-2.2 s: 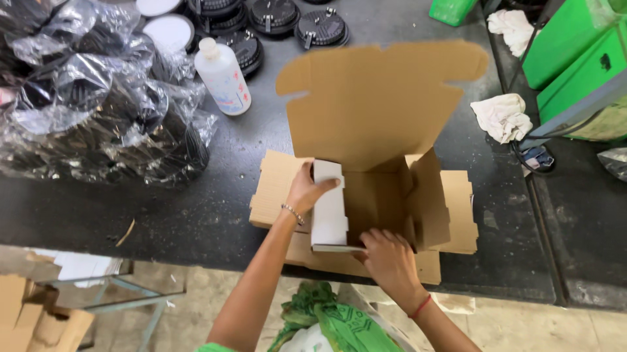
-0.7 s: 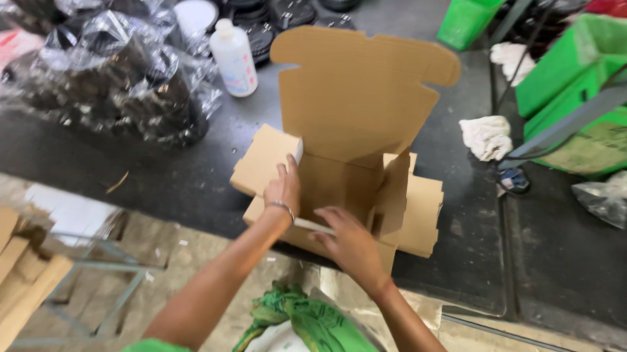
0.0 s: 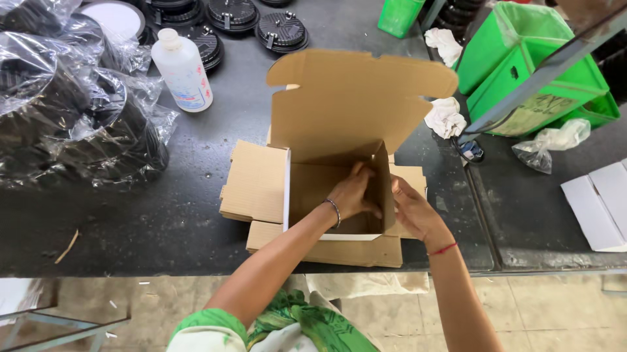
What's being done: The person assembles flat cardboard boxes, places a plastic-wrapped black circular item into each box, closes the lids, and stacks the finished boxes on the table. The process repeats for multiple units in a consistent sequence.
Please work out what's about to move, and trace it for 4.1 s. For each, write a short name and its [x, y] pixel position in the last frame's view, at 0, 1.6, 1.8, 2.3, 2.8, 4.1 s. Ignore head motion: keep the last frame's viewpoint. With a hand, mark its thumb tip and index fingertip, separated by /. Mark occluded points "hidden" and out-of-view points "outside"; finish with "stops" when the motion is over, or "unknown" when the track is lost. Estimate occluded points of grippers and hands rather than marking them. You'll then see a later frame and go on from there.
white folding cardboard box: [338, 191] [345, 184] [349, 177] [363, 183] [338, 194] [320, 169]
plastic-wrapped black round item: [27, 98] [27, 98] [27, 98] [37, 94] [46, 93] [318, 176]
left hand: [378, 216]/[371, 174] [383, 163]/[387, 160] [386, 157]/[392, 149] [51, 81]/outside [52, 120]/[37, 97] [279, 88]/[268, 83]
right hand: [395, 184]/[380, 177] [379, 202]/[389, 175] [378, 192]/[391, 161] [393, 190]/[405, 166] [390, 200]/[396, 185] [384, 112]/[395, 109]

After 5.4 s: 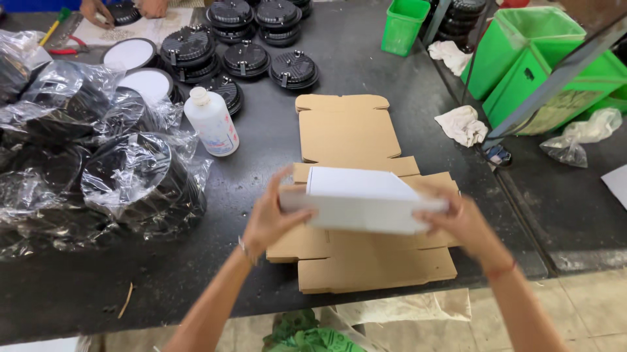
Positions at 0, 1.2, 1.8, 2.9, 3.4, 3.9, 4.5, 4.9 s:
white folding cardboard box: [361, 200] [361, 157] [360, 161] outside outside outside hidden hidden
left hand: [311, 215]/[294, 170] [321, 108]/[315, 111] [320, 174]/[315, 152] outside outside outside [268, 241]/[233, 236] [296, 254]/[263, 243]
right hand: [421, 216]/[421, 188] [418, 130]/[420, 117] [410, 183]/[415, 157] [510, 316]/[502, 317] unknown

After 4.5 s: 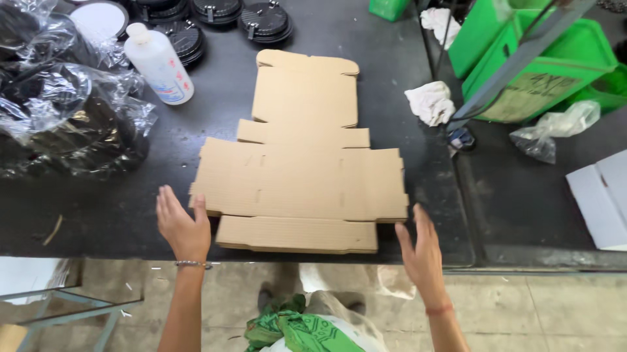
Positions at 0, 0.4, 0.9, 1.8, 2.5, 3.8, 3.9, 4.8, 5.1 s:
left hand: [206, 194]/[171, 184] [235, 211]/[206, 197] [235, 211]/[206, 193] [298, 220]/[286, 184] [269, 143]/[262, 150] [200, 197]/[213, 198] [231, 241]/[234, 231] [203, 175]/[217, 165] [265, 113]/[278, 132]
right hand: [402, 229]/[418, 212] [401, 211]/[430, 201] [416, 203]/[422, 193] [328, 223]/[339, 195] [360, 154]/[356, 156] [401, 218]/[384, 220] [365, 251]/[358, 250] [325, 229]/[315, 220] [327, 229]/[318, 220]

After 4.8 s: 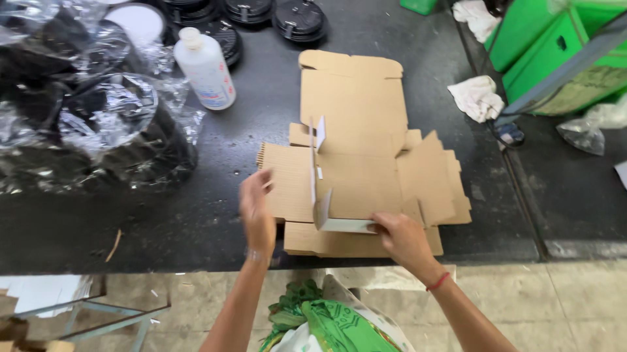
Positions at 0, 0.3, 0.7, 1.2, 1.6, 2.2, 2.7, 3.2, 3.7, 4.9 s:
left hand: [263, 183]/[273, 171] [307, 115]/[316, 133] [305, 134]/[316, 134] [323, 162]/[314, 144] [333, 171]/[313, 151] [304, 177]/[291, 151] [300, 192]/[286, 161] [400, 211]/[389, 150] [410, 206]/[404, 167] [414, 175]/[417, 177]
right hand: [380, 230]/[370, 222] [383, 231]/[372, 222] [373, 232]/[357, 218] [356, 231]/[334, 217] [354, 235]/[358, 231] [336, 231]/[344, 226] [336, 229]/[342, 224] [480, 168]/[466, 165] [417, 178]/[408, 169] [406, 218]/[423, 196]

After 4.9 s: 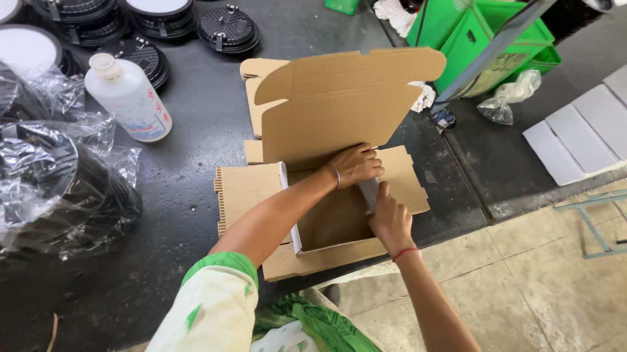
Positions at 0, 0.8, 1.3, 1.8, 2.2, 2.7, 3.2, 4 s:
white folding cardboard box: [331, 196] [344, 177] [327, 187] [326, 177] [325, 181] [324, 179] [336, 201] [334, 183]
plastic-wrapped black round item: [37, 181] [27, 186] [38, 170] [340, 192] [329, 186] [328, 186] hidden hidden
left hand: [373, 171]/[376, 173] [134, 160]/[94, 146] [39, 167]/[8, 155] [326, 194]/[316, 169] [327, 179]/[313, 159] [270, 109]/[254, 104] [279, 212]/[288, 195] [292, 215]/[267, 172]
right hand: [373, 213]/[384, 189] [373, 191]/[388, 167] [371, 192]/[378, 177] [370, 192]/[378, 181] [397, 187]/[397, 182] [366, 106]/[380, 103] [396, 186]/[379, 176] [391, 196]/[384, 166]

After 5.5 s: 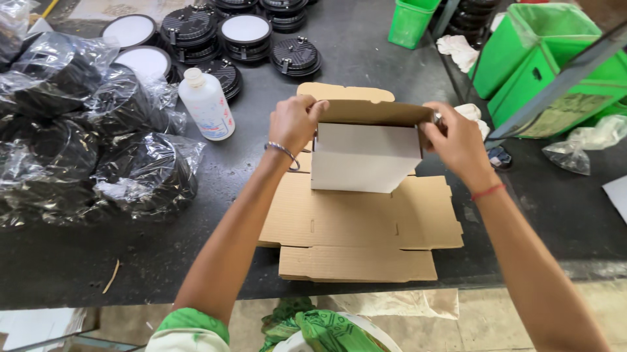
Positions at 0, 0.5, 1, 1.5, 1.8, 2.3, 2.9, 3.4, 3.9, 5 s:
white folding cardboard box: [367, 149] [364, 155] [364, 156] [349, 154] [376, 178] [574, 203] [578, 211] [577, 210] [563, 212] [605, 205]
left hand: [325, 101]/[318, 112] [322, 122]/[320, 116] [322, 160]/[319, 137] [318, 168]/[304, 120] [356, 194]/[359, 143] [533, 249]/[567, 221] [549, 255]/[577, 234] [542, 253]/[565, 242] [544, 243]/[519, 185] [589, 217]/[563, 166]
right hand: [425, 125]/[426, 112] [422, 142]/[422, 120] [420, 165]/[420, 142] [413, 177]/[415, 165] [436, 273]/[434, 267] [480, 351]/[477, 346] outside [464, 337]/[460, 331] [484, 341]/[481, 337] [603, 295]/[599, 290]

